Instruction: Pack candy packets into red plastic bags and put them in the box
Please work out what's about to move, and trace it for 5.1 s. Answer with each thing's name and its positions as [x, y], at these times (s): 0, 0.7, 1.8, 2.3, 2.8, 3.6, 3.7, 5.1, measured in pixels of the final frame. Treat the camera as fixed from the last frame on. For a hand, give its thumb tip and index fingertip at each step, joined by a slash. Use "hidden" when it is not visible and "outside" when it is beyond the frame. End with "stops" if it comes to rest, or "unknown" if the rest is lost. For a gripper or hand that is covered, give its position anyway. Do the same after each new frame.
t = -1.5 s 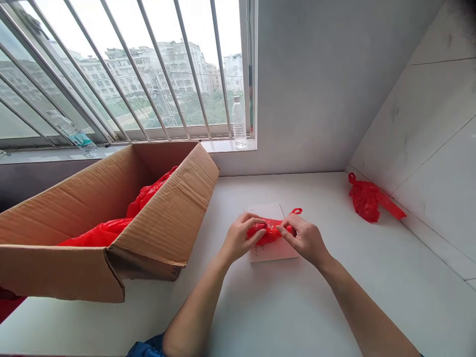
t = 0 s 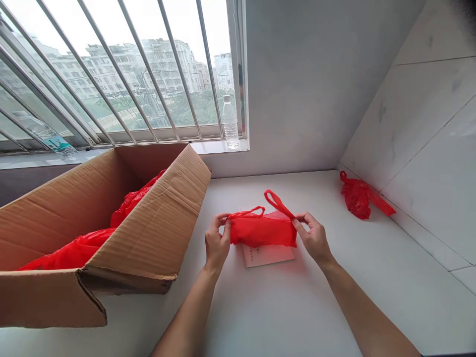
red plastic bag: [263, 229] [268, 230] [261, 230] [266, 232] [266, 236] [269, 236] [269, 236] [273, 235]
red candy packets: hidden hidden hidden hidden [256, 241] [266, 236] [264, 238] [266, 242]
left hand: [230, 221]/[231, 217] [247, 254]/[251, 263] [249, 237]/[249, 232] [251, 234]/[253, 228] [243, 229]/[245, 239] [253, 235]/[252, 244] [251, 233]/[251, 241] [261, 242]/[255, 251]
right hand: [294, 220]/[292, 223] [269, 247]/[267, 255] unknown

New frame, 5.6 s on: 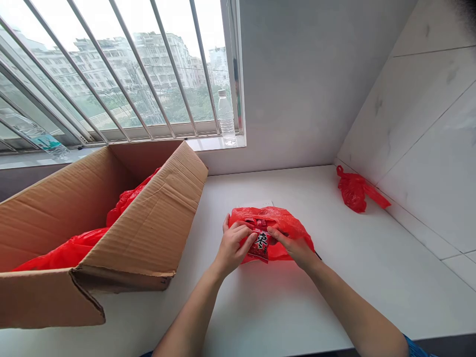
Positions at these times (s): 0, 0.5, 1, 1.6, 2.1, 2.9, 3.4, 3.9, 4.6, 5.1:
red candy packets: [260, 241] [264, 238] [263, 237] [258, 226] [260, 225] [260, 230] [265, 237] stops
left hand: [254, 233]/[253, 244] [264, 248]/[252, 254] [261, 245]/[250, 253] [245, 230]/[246, 228] [251, 229]/[252, 224] [245, 224]/[247, 225] [252, 231]/[254, 226] [252, 231]/[254, 236] [249, 230]/[255, 226] [249, 230]/[254, 226]
right hand: [270, 227]/[266, 232] [273, 224]/[265, 222] unknown

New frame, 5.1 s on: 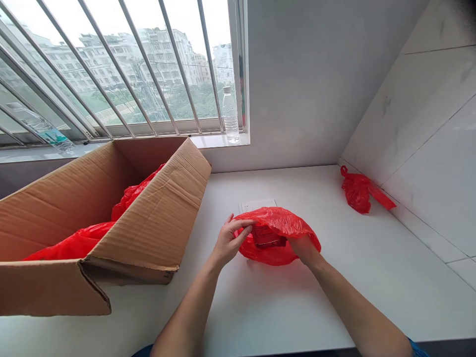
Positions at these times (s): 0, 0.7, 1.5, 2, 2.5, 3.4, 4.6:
left hand: [251, 227]/[257, 223] [250, 226]/[255, 225] [253, 228]/[254, 231] [255, 232]/[251, 231] [255, 231]/[251, 237] [258, 235]/[259, 235] [251, 236]/[257, 237]
right hand: [278, 223]/[276, 224] [277, 222]/[274, 216] [271, 232]/[267, 223] [275, 226]/[270, 221] [273, 228]/[270, 224] [285, 230]/[290, 241] [279, 230]/[279, 241]

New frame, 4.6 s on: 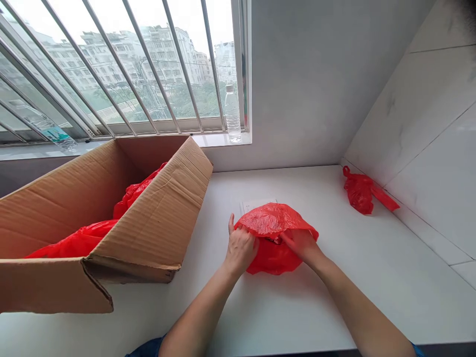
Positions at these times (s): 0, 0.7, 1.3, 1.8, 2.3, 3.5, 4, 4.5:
red candy packets: [274, 239] [276, 227] [270, 237] [268, 234] [269, 233] hidden [278, 233] [281, 232]
left hand: [252, 235]/[258, 236] [247, 231]/[253, 237] [262, 234]/[262, 234] [253, 227]/[254, 232] [258, 237]/[257, 245] [252, 235]/[256, 233] [255, 231]/[254, 236] [254, 229]/[253, 235]
right hand: [280, 230]/[280, 241] [280, 235]/[274, 229] [274, 233]/[269, 241] [271, 238]/[264, 238] [271, 241]/[269, 219] [272, 235]/[272, 235] [278, 224]/[276, 233] [284, 222]/[278, 231]

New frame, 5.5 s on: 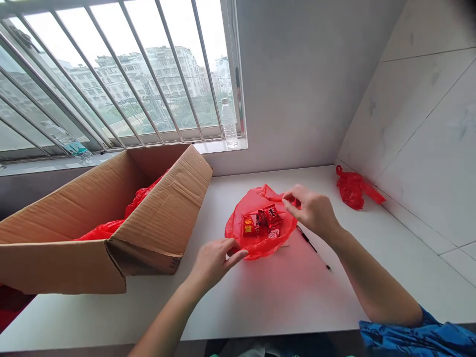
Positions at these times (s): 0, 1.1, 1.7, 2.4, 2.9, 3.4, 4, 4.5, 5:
red plastic bag: [260, 223] [264, 223] [267, 212] [257, 218] [258, 203] [251, 223] [260, 225] [260, 221] [258, 225]
red candy packets: [261, 221] [261, 221] [264, 217] [259, 220] [256, 225] [251, 231] hidden hidden hidden
left hand: [245, 251]/[238, 256] [232, 211]/[225, 195] [229, 191]/[235, 187] [228, 216]/[224, 213] [194, 178]/[192, 179] [236, 190]/[237, 193] [257, 199]/[263, 207] [236, 184]/[242, 186] [253, 195]/[255, 207]
right hand: [287, 200]/[287, 203] [294, 201]/[290, 187] [297, 179]/[297, 181] [282, 187]/[285, 193] [299, 175]/[303, 155] [244, 215]/[251, 184] [262, 189]/[257, 182] [273, 186]/[282, 160] unknown

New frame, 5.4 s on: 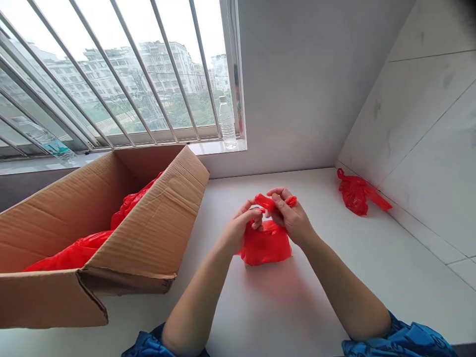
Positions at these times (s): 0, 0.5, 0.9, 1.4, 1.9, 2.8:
red plastic bag: [266, 241] [262, 242] [260, 240] [258, 231] [262, 233] [263, 236]
left hand: [262, 211]/[263, 208] [262, 214]/[266, 204] [250, 201]/[258, 201] [232, 197]/[237, 196] [248, 220]/[242, 208] [259, 235]/[256, 221]
right hand: [276, 195]/[267, 203] [268, 215]/[271, 206] [276, 214]/[294, 220] [298, 240]/[320, 249] [276, 237]/[273, 208] [259, 244]/[258, 223]

